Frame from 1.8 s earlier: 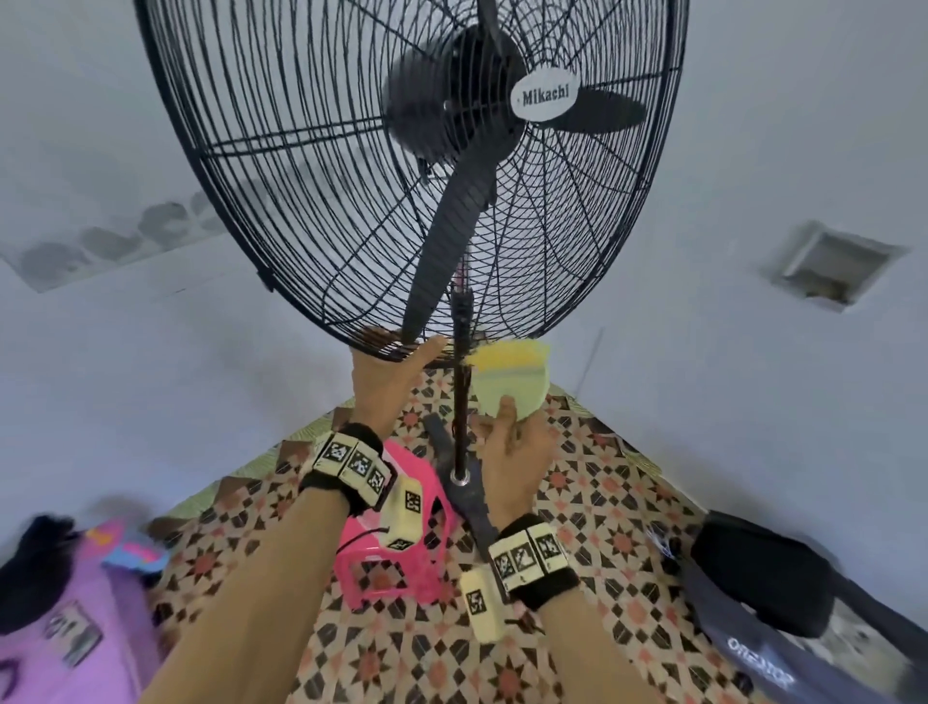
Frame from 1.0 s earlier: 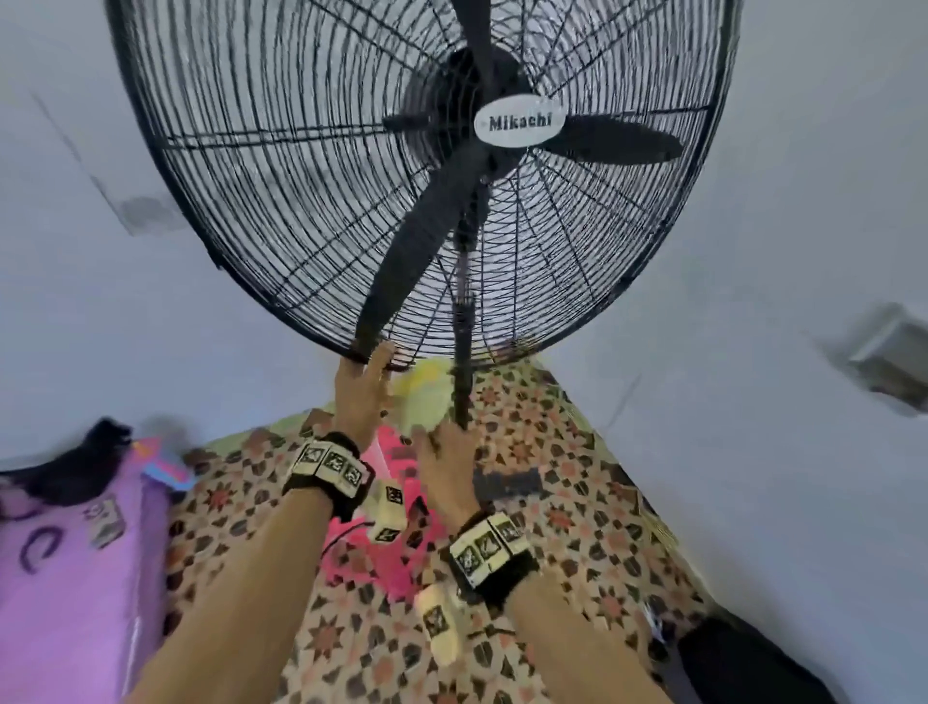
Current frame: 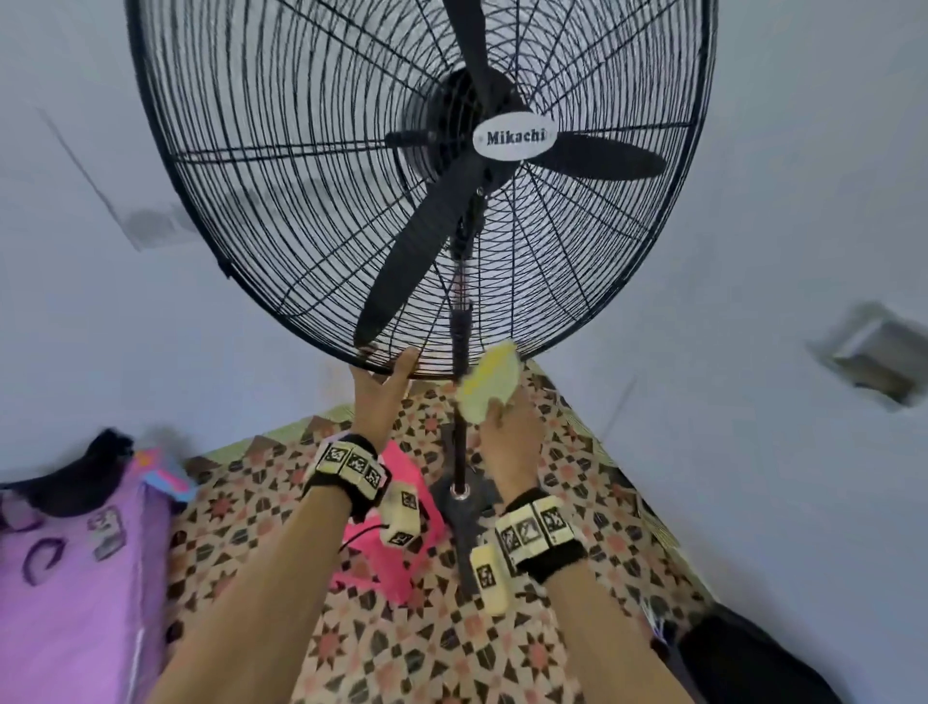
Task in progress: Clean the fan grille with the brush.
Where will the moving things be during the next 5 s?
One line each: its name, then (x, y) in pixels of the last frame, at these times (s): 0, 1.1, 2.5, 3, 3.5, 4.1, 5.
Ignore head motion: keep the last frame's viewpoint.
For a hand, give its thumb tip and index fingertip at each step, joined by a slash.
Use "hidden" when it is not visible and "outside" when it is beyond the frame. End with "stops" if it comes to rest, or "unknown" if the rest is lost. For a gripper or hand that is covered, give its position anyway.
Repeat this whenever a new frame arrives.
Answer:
yellow cleaning brush: (489, 383) (491, 354) (466, 276) (479, 292) (511, 272) (454, 264) (486, 227)
left hand: (416, 351)/(374, 330) (394, 342)/(364, 326) (435, 366)/(430, 369) (435, 355)/(418, 357) (440, 354)/(420, 357) (433, 358)/(415, 355) (432, 353)/(420, 359)
right hand: (497, 398)/(496, 396) (504, 355)/(510, 334) (472, 296)/(466, 268) (486, 305)/(479, 276) (511, 279)/(507, 251) (473, 277)/(465, 240) (503, 234)/(520, 178)

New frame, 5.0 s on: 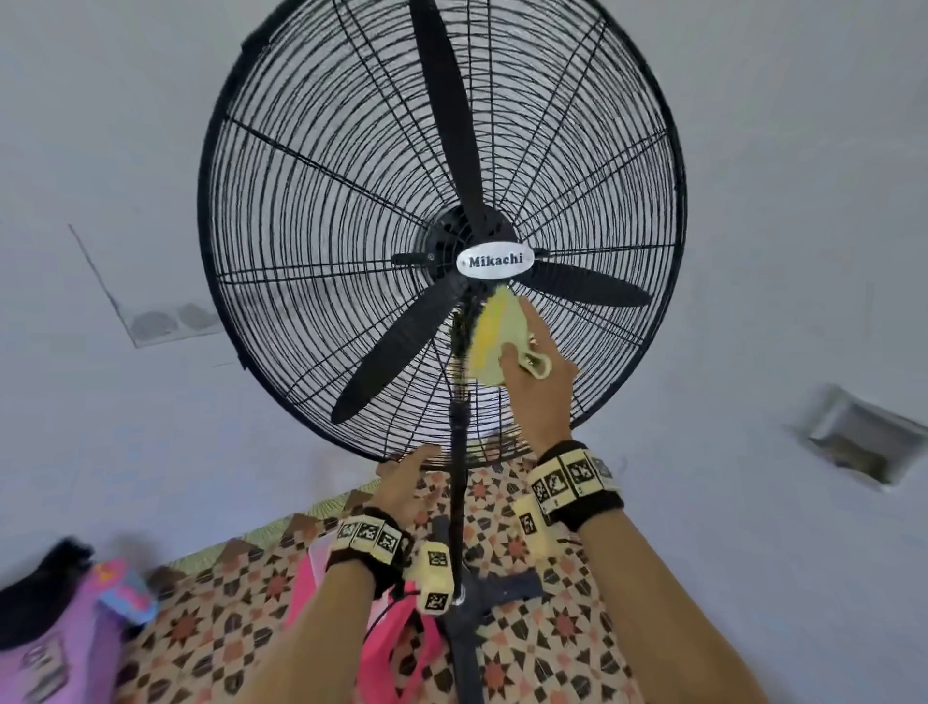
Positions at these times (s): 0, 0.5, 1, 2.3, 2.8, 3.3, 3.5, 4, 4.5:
yellow cleaning brush: (497, 337) (510, 322) (490, 293) (500, 271) (491, 317) (483, 394) (495, 339) (493, 349) (489, 392)
right hand: (512, 342)/(526, 297) (522, 324)/(537, 279) (509, 300)/(527, 256) (515, 283)/(533, 239) (501, 334)/(516, 289) (497, 397)/(504, 356) (507, 357)/(523, 313) (506, 371)/(520, 327) (497, 415)/(509, 373)

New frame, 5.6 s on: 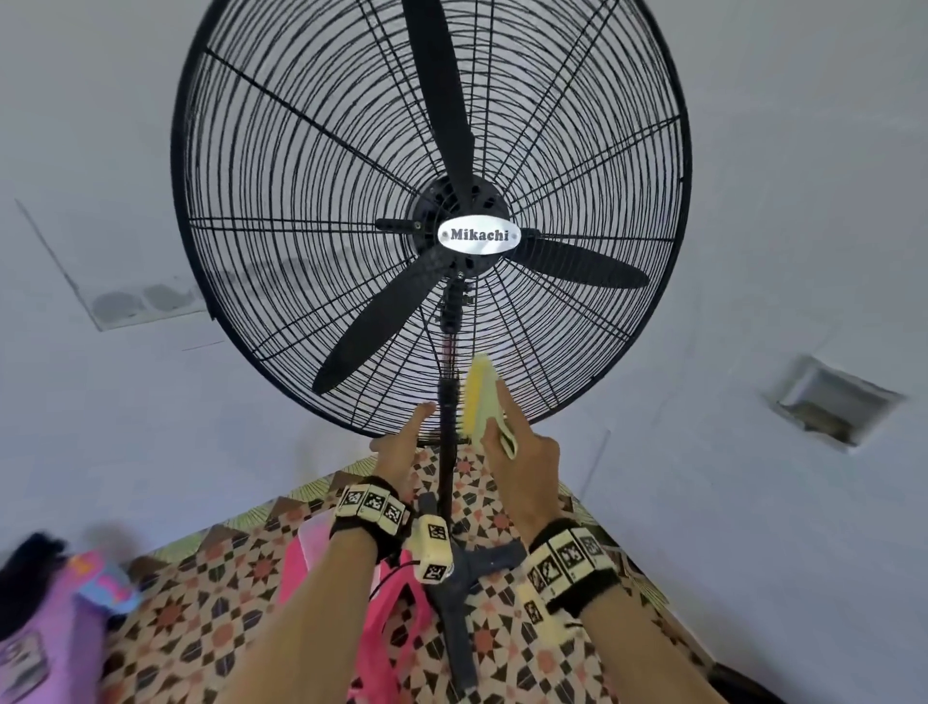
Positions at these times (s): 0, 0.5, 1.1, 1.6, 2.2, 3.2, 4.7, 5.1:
yellow cleaning brush: (483, 401) (480, 383) (470, 443) (467, 455) (481, 471) (473, 462) (525, 451) (502, 459)
left hand: (434, 402)/(380, 440) (434, 400)/(380, 438) (433, 393)/(387, 423) (436, 397)/(383, 433) (436, 401)/(378, 436) (428, 399)/(373, 436) (453, 416)/(455, 431) (457, 405)/(447, 433)
right hand: (494, 418)/(501, 378) (488, 412)/(501, 369) (474, 487)/(476, 446) (470, 491)/(483, 461) (471, 494)/(468, 517) (467, 483)/(463, 506) (521, 473)/(524, 470) (505, 487)/(505, 485)

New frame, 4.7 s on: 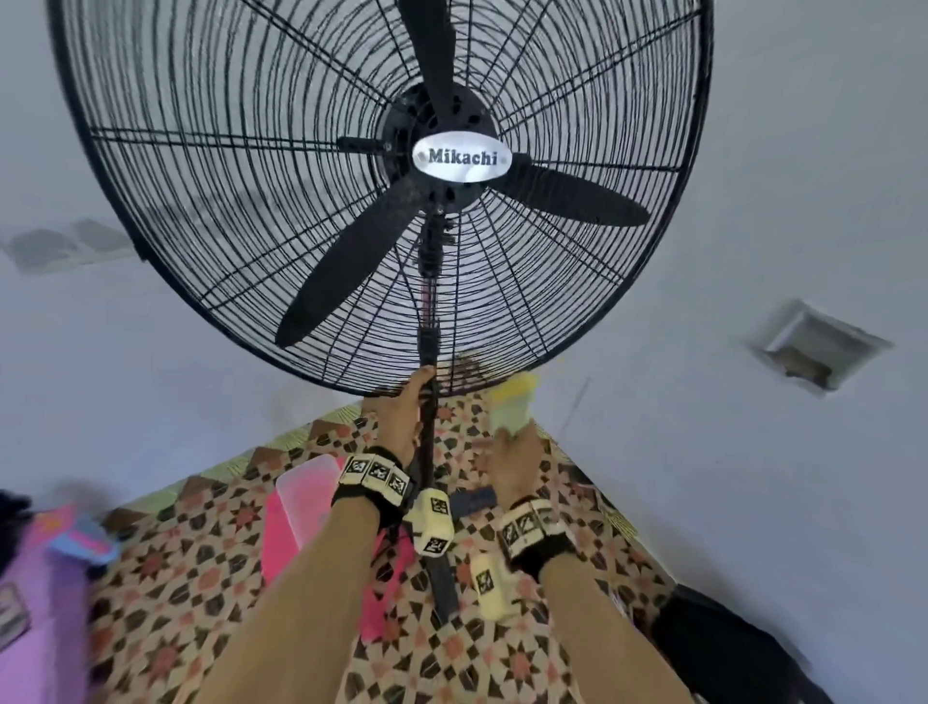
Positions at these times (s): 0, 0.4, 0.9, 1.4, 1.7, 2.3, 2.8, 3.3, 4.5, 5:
yellow cleaning brush: (510, 404) (486, 413) (528, 396) (540, 375) (474, 394) (528, 345) (490, 340) (493, 326) (451, 259) (396, 248)
left hand: (434, 369)/(435, 385) (437, 359)/(427, 387) (436, 361)/(361, 416) (429, 376)/(401, 394) (429, 373)/(405, 394) (426, 373)/(405, 399) (429, 370)/(411, 393) (429, 365)/(383, 396) (382, 345)/(381, 357) unknown
right hand: (506, 426)/(508, 424) (489, 442)/(489, 439) (513, 422)/(526, 410) (534, 408)/(545, 386) (487, 431)/(489, 401) (523, 378)/(530, 355) (480, 377)/(483, 345) (524, 331)/(526, 304) (468, 265)/(456, 249) (406, 264)/(405, 241)

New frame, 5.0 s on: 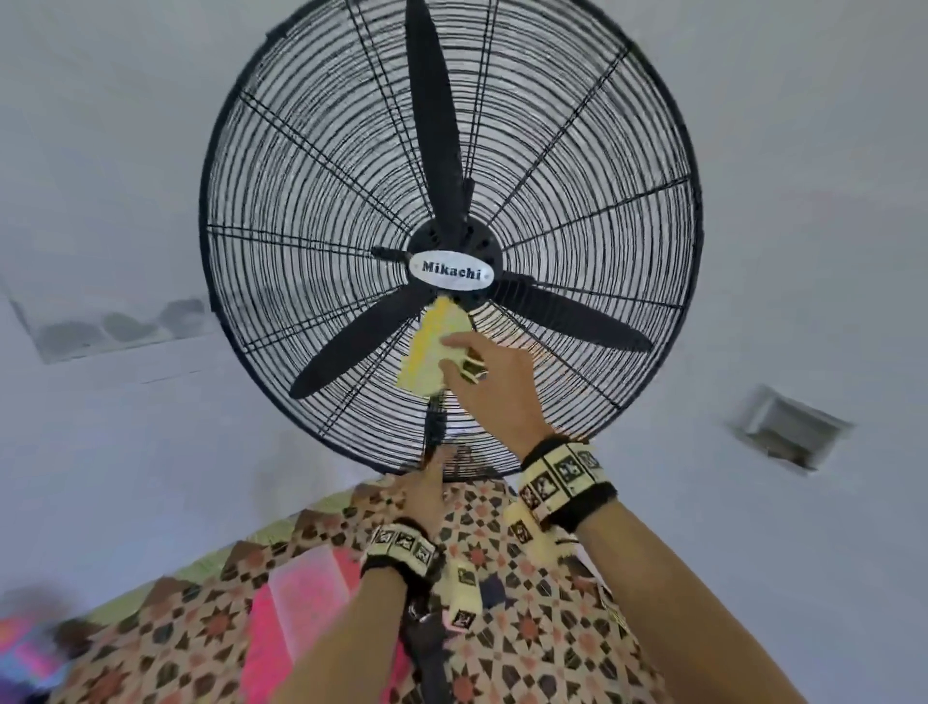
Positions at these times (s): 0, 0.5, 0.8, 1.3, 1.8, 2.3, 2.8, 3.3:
yellow cleaning brush: (434, 347) (446, 352) (439, 354) (471, 340) (441, 339) (461, 317) (427, 377) (467, 369)
right hand: (442, 360)/(441, 341) (447, 376)/(443, 339) (445, 365)/(432, 347) (472, 354)/(459, 332) (457, 342)/(441, 329) (459, 330)/(446, 315) (440, 375)/(426, 368) (470, 367)/(458, 354)

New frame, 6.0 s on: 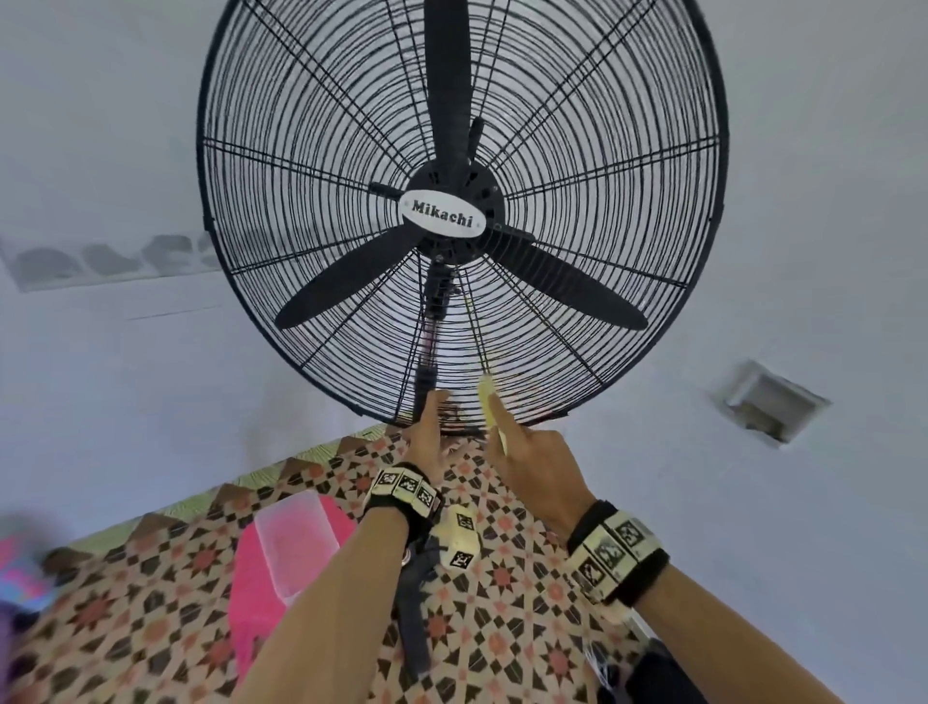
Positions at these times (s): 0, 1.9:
yellow cleaning brush: (489, 405) (526, 440)
left hand: (453, 400)/(460, 388) (490, 422)/(474, 383)
right hand: (485, 442)/(494, 390) (555, 469)/(544, 469)

